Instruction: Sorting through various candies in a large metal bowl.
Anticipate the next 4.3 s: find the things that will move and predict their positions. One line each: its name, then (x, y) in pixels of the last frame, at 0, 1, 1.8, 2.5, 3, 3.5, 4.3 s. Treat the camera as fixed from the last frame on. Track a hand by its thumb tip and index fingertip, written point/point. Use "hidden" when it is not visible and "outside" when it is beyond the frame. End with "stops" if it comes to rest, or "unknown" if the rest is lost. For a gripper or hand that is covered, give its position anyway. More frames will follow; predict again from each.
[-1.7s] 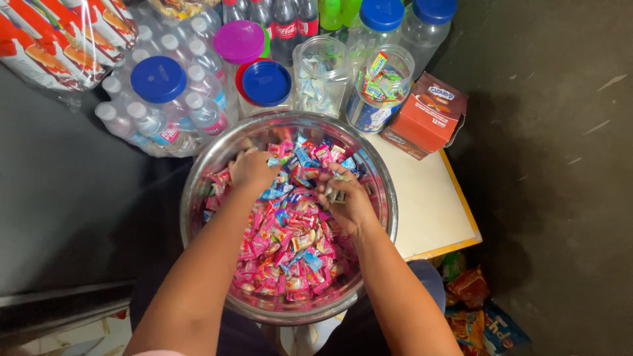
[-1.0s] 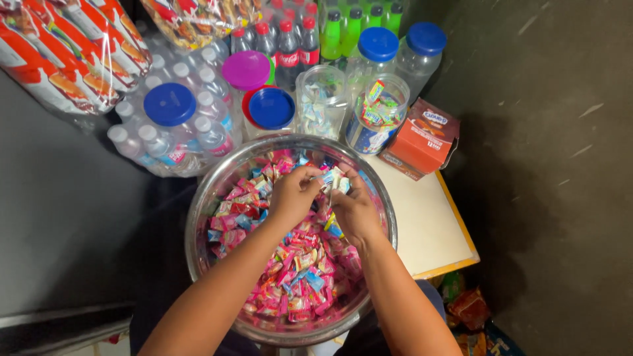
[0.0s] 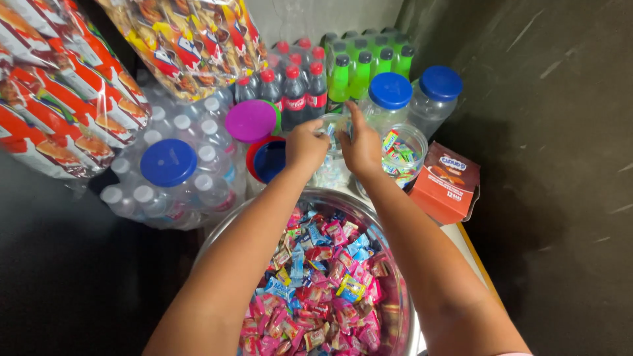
bunch of white and blue wrapped candies: hidden hidden hidden hidden (323, 265) (329, 264) (359, 258)
pile of assorted colorful wrapped candies: (316, 287) (299, 310) (294, 312) (298, 309) (297, 317) (294, 308) (294, 317)
left hand: (327, 135)/(322, 122) (258, 268)/(250, 244) (283, 270)/(280, 260) (284, 251)/(275, 244) (314, 262)/(317, 257) (264, 258)/(252, 232) (294, 302)/(311, 288)
right hand: (339, 135)/(350, 102) (349, 272)/(360, 247) (319, 298)/(317, 276) (334, 277)/(331, 264) (325, 267)/(327, 246) (322, 271)/(324, 249) (353, 259)/(364, 243)

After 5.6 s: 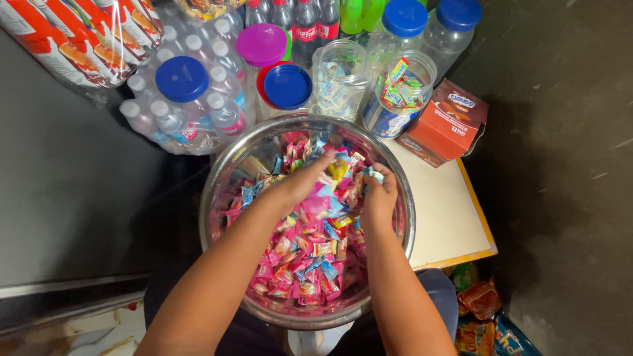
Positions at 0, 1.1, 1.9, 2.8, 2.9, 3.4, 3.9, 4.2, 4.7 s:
bunch of white and blue wrapped candies: (374, 176) (347, 197) (384, 174) (365, 180) (365, 181) (339, 175) (337, 177) (343, 174) (332, 168)
left hand: (330, 151)/(329, 156) (278, 191)/(256, 176) (303, 151)/(330, 160) (324, 162)/(329, 156) (325, 162)/(327, 154) (327, 165)/(324, 162) (284, 202)/(289, 186) (304, 180)/(301, 168) (312, 164)/(312, 157)
right hand: (365, 178)/(371, 167) (330, 200)/(330, 186) (370, 168)/(373, 160) (351, 171)/(352, 172) (353, 171)/(354, 173) (329, 180)/(334, 165) (328, 184)/(338, 161) (335, 179)/(341, 164) (341, 166)/(337, 157)

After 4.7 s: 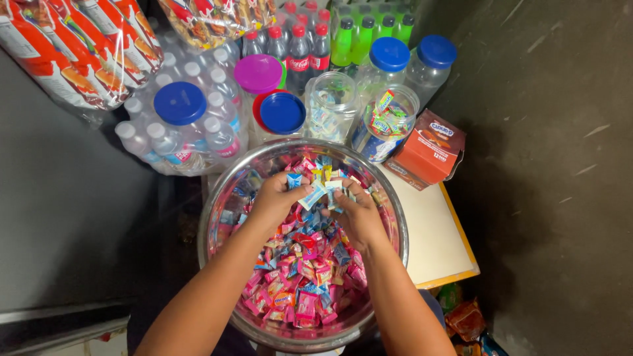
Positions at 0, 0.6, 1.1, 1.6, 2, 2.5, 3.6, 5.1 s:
bunch of white and blue wrapped candies: (328, 192) (341, 166) (344, 81) hidden hidden hidden hidden hidden
left hand: (309, 188)/(310, 181) (339, 179)/(332, 155) (339, 89)/(337, 75) (336, 91)/(338, 86) (313, 146)/(312, 148) (276, 178)/(282, 179) (266, 197)/(273, 180) (299, 197)/(290, 189)
right hand: (337, 190)/(333, 181) (343, 170)/(345, 153) (350, 90)/(345, 68) (350, 96)/(352, 76) (333, 157)/(332, 149) (312, 224)/(317, 194) (366, 223)/(370, 208) (326, 214)/(323, 205)

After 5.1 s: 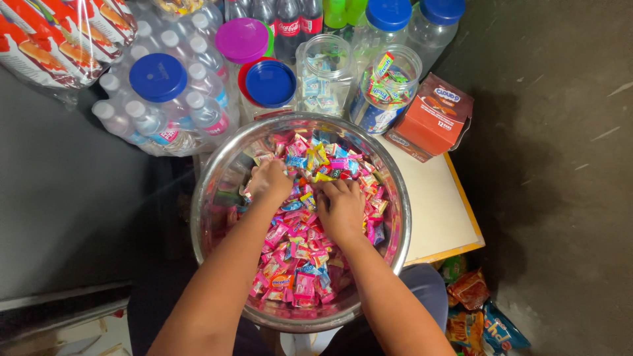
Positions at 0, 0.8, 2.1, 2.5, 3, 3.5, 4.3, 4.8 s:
bunch of white and blue wrapped candies: hidden hidden hidden hidden (364, 164) (350, 182) (324, 187) (370, 200)
pile of assorted colorful wrapped candies: (307, 222) (299, 222) (303, 221) (296, 216) (293, 222) stops
left hand: (292, 176)/(283, 168) (268, 173)/(265, 172) (287, 182)/(295, 189) (285, 187)/(292, 169) (266, 185)/(278, 172) (291, 207)/(285, 192) (306, 184)/(300, 184) (353, 232)/(343, 214)
right hand: (320, 196)/(316, 186) (328, 184)/(339, 179) (344, 173)/(335, 170) (340, 172)/(333, 155) (362, 169)/(359, 166) (338, 185)/(344, 178) (323, 189)/(320, 180) (373, 185)/(374, 185)

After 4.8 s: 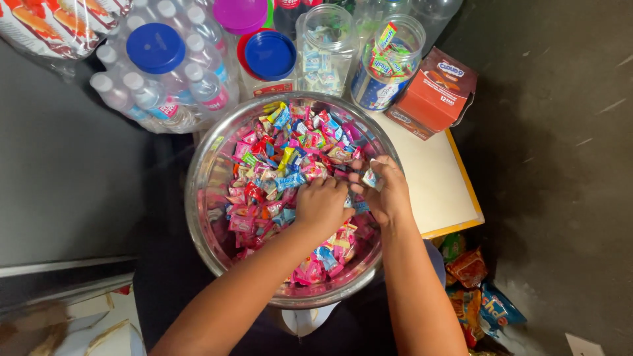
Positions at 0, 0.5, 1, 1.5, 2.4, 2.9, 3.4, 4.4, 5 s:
bunch of white and blue wrapped candies: (371, 178) (377, 173) (329, 171) (323, 173) (312, 178) (312, 176) (312, 174) (319, 127) (335, 1)
left hand: (354, 211)/(343, 192) (339, 192)/(336, 190) (249, 160)/(250, 158) (256, 178)/(250, 177) (249, 193)/(236, 166) (255, 181)/(257, 165) (250, 167)/(233, 135) (319, 142)/(320, 112) (329, 12)/outside
right hand: (374, 163)/(375, 162) (358, 166)/(363, 164) (311, 172)/(322, 163) (282, 197)/(270, 187) (304, 185)/(295, 169) (290, 188)/(289, 187) (304, 176)/(305, 169) (334, 132)/(313, 107) (329, 17)/outside

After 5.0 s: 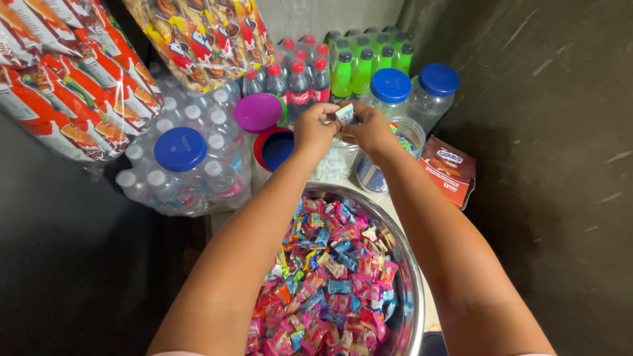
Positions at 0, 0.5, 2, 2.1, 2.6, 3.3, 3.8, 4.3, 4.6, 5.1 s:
pile of assorted colorful wrapped candies: (321, 282) (321, 282) (314, 290) (312, 288) (305, 290) (302, 297) stops
left hand: (339, 123)/(340, 109) (324, 123)/(327, 112) (303, 292)/(287, 246) (302, 292)/(293, 253) (284, 307)/(294, 234) (267, 240)/(274, 226) (286, 232)/(284, 221) (297, 277)/(288, 262) (282, 279)/(283, 263) (276, 260)/(271, 250)
right hand: (340, 128)/(338, 105) (343, 130)/(340, 110) (335, 281)/(344, 229) (334, 281)/(341, 230) (337, 290)/(329, 231) (349, 248)/(343, 241) (342, 248)/(339, 242) (328, 260)/(316, 244) (342, 247)/(343, 236) (335, 257)/(333, 243)

